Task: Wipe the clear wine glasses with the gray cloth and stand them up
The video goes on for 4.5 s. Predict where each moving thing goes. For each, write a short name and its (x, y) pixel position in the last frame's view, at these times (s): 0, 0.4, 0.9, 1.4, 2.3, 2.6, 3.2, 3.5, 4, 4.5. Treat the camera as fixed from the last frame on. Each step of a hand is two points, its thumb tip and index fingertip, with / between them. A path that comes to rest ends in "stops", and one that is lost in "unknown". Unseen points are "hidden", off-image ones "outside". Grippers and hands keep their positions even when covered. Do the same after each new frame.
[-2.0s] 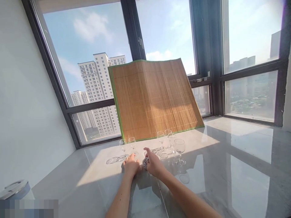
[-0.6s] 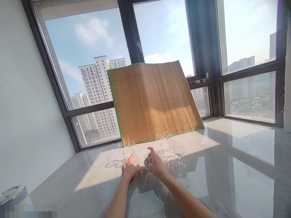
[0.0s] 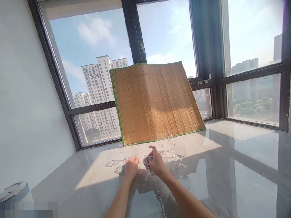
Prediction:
gray cloth: (148, 160) (148, 154) (157, 148) (151, 155) (156, 149) (153, 155) (153, 154) (151, 154) (150, 157) (150, 157)
clear wine glass: (135, 151) (141, 155) (146, 152) (140, 149) (145, 153) (145, 156) (145, 156) (143, 155) (146, 157) (145, 158)
left hand: (137, 159)/(139, 163) (139, 159)/(143, 161) (140, 158)/(143, 157) (139, 157)/(141, 160) stops
right hand: (151, 160)/(148, 148) (154, 155)/(149, 146) (160, 148)/(162, 141) (155, 154)/(155, 145) (160, 147)/(163, 142) (154, 152)/(155, 145) (155, 154)/(154, 142) (152, 160)/(151, 143) (154, 159)/(150, 146) (156, 160)/(150, 146)

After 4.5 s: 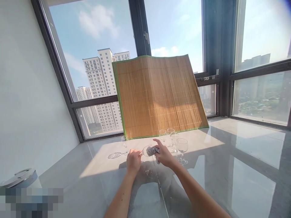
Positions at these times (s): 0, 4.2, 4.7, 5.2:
gray cloth: (152, 151) (153, 154) (155, 153) (144, 155)
clear wine glass: (147, 151) (166, 143) stops
clear wine glass: (125, 143) (125, 142) (132, 149) (141, 155)
left hand: (140, 154)/(143, 153) (129, 148)/(128, 149) (137, 154)/(136, 158) (136, 158)/(137, 161)
right hand: (157, 154)/(153, 141) (156, 159)/(152, 147) (159, 157)/(156, 146) (150, 158)/(144, 147)

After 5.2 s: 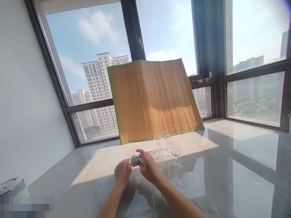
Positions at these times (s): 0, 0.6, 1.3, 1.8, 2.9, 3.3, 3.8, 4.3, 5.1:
gray cloth: (136, 160) (147, 151) (141, 158) (143, 156) (171, 134) (186, 142) (186, 143) (186, 147) (184, 149)
clear wine glass: (133, 160) (139, 158) (137, 160) (119, 158) (131, 157) (141, 159) (161, 151) (163, 155) (161, 157)
left hand: (130, 163)/(131, 166) (133, 162)/(135, 164) (132, 162)/(134, 165) (129, 156)/(130, 156) (140, 161)/(140, 164) (151, 169)/(150, 170) (167, 165)/(165, 161) (166, 183)/(162, 186) (163, 167)/(160, 166)
right hand: (142, 163)/(137, 152) (153, 154)/(150, 142) (145, 160)/(142, 147) (148, 157)/(147, 145) (174, 138)/(179, 124) (191, 143)/(192, 132) (192, 144)/(192, 133) (190, 149)/(188, 140) (189, 151)/(187, 142)

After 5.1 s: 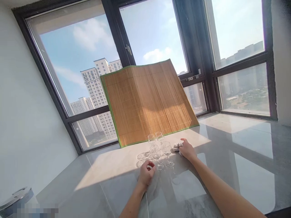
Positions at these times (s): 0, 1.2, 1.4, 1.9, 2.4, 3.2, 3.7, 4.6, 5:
clear wine glass: (155, 148) (155, 148) (155, 148) (155, 148) (155, 148) (154, 148) (148, 161) (115, 161) (115, 161)
clear wine glass: (153, 157) (121, 154) (118, 154) stops

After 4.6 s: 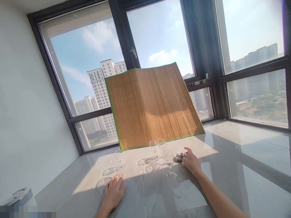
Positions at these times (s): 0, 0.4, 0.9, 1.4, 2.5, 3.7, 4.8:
wide clear wine glass: (169, 162) (169, 162) (169, 162) (168, 162) (108, 177) stops
clear wine glass: (164, 152) (164, 152) (164, 152) (164, 152) (164, 152) (145, 159) (128, 155)
left hand: (124, 183)/(123, 175) (124, 181)/(122, 175) (164, 199)/(164, 186) (181, 196)/(178, 177) (115, 197)/(115, 189) (153, 184)/(153, 173) (151, 172)/(151, 165)

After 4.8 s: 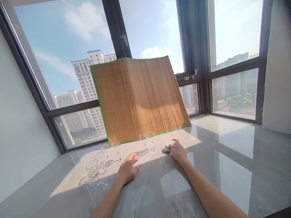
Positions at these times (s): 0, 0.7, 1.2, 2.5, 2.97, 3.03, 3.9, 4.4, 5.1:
gray cloth: (169, 148) (169, 148) (170, 149) (170, 147) (169, 149) (169, 148) (166, 147) (132, 153) (136, 157)
clear wine glass: (117, 150) (111, 152) (111, 152) (111, 152) hidden hidden hidden hidden hidden
clear wine glass: (143, 140) (141, 146) (116, 152) (116, 149) stops
clear wine glass: (151, 139) (151, 139) (151, 139) (153, 139) (145, 165) (141, 171) (111, 172) stops
left hand: (140, 165)/(141, 158) (150, 166)/(148, 158) (125, 173)/(123, 167) (161, 158)/(158, 150) (159, 212)/(156, 184) outside/(152, 191) (113, 193)/(111, 204) (113, 193)/(107, 204) (113, 192)/(110, 199)
right hand: (174, 149)/(173, 140) (174, 149)/(173, 141) (174, 149)/(173, 141) (174, 149)/(174, 140) (174, 149)/(173, 140) (174, 149)/(173, 141) (169, 148)/(169, 139) (136, 154)/(135, 144) (140, 158)/(138, 147)

